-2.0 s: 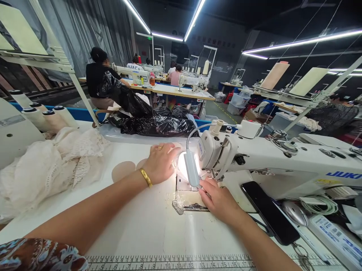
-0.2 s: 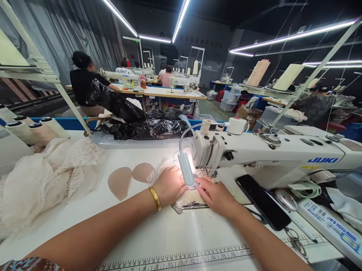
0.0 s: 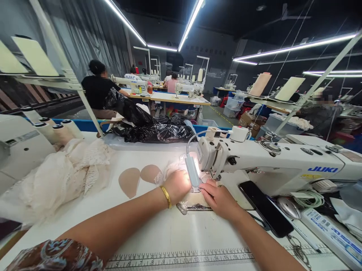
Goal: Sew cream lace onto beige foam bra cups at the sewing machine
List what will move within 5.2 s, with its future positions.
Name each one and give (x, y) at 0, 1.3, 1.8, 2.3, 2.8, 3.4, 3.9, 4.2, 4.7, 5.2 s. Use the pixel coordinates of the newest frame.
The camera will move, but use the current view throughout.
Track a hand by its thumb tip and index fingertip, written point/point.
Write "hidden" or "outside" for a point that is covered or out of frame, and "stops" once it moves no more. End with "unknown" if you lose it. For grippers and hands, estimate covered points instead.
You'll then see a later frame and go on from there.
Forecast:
black thread snips: (259, 221) (259, 221) (259, 221) (230, 217) (177, 231) (248, 210) stops
cream lace piece: hidden hidden (193, 227) outside outside (169, 211) (164, 231) (167, 258) (170, 253) (171, 225)
cream lace piece: hidden hidden (163, 239) (176, 215) (171, 208) (98, 194) stops
lace-covered bra cup pair: (178, 170) (71, 169) hidden hidden hidden hidden hidden hidden hidden hidden

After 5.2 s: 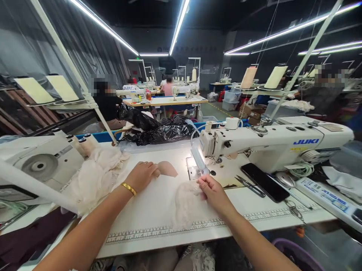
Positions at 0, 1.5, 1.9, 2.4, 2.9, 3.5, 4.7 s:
beige foam bra cup: (148, 172) (193, 187) (185, 193) (194, 181) (198, 182) (198, 180) (199, 179)
cream lace piece: (188, 202) (186, 207) (188, 205) (191, 188) (196, 187) (197, 186) (199, 184)
left hand: (155, 172)/(160, 173) (199, 204)/(206, 176) (193, 188)/(186, 184) (190, 181)/(191, 187) (196, 177)/(195, 185) (198, 178)/(200, 184) (202, 173)/(202, 176)
right hand: (202, 177)/(203, 185) (201, 198)/(198, 192) (208, 183)/(200, 185) (204, 180)/(206, 186) (213, 180)/(206, 185) (212, 180)/(206, 184) (215, 176)/(210, 178)

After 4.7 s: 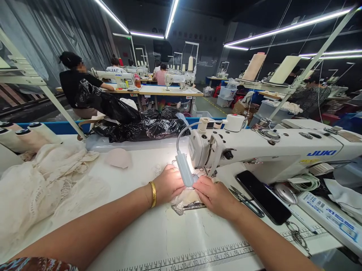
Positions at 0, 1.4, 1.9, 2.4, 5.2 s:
beige foam bra cup: (184, 192) (169, 253) (178, 249) (177, 235) (190, 193)
cream lace piece: (184, 199) (166, 257) (174, 253) (175, 239) (192, 208)
left hand: (189, 184)/(189, 187) (162, 207)/(170, 225) (173, 217)/(182, 219) (180, 207)/(188, 216) (174, 196)/(185, 203)
right hand: (204, 189)/(198, 191) (190, 261)/(190, 220) (197, 251)/(199, 215) (194, 266)/(200, 201) (209, 203)/(199, 212)

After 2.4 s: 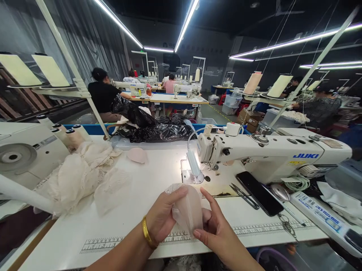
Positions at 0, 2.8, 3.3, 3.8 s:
beige foam bra cup: (188, 208) (197, 184) (196, 182) (197, 181)
cream lace piece: (187, 210) (198, 196) (198, 191) (201, 188)
left hand: (191, 185)/(196, 195) (184, 187)/(192, 192) (192, 181)/(196, 184) unknown
right hand: (201, 227)/(205, 190) (212, 192)/(204, 198) (213, 182)/(208, 185) (214, 177)/(210, 179)

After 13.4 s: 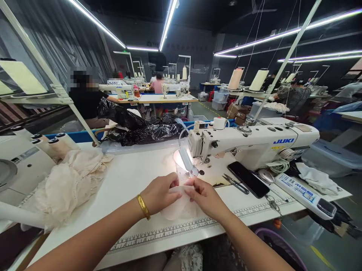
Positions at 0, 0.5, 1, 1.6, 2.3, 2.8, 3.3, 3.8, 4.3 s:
beige foam bra cup: (178, 192) (175, 193) (182, 184) (189, 184) (190, 185) (192, 185) (189, 182) stops
cream lace piece: (178, 205) (175, 202) (180, 191) (168, 175) (166, 175) (167, 176) (176, 171) stops
left hand: (184, 194)/(182, 188) (169, 193)/(164, 192) (179, 183)/(181, 189) (183, 179)/(185, 186) (188, 179)/(187, 187) (193, 180)/(189, 186) (192, 175)/(191, 176) (189, 174)/(190, 179) (188, 171)/(189, 175)
right hand: (190, 184)/(188, 190) (194, 184)/(189, 187) (196, 183)/(192, 188) (202, 178)/(198, 183) (202, 177)/(197, 182) (202, 177)/(198, 182) (202, 176)/(202, 182) (205, 178)/(199, 182) (205, 177)/(198, 179)

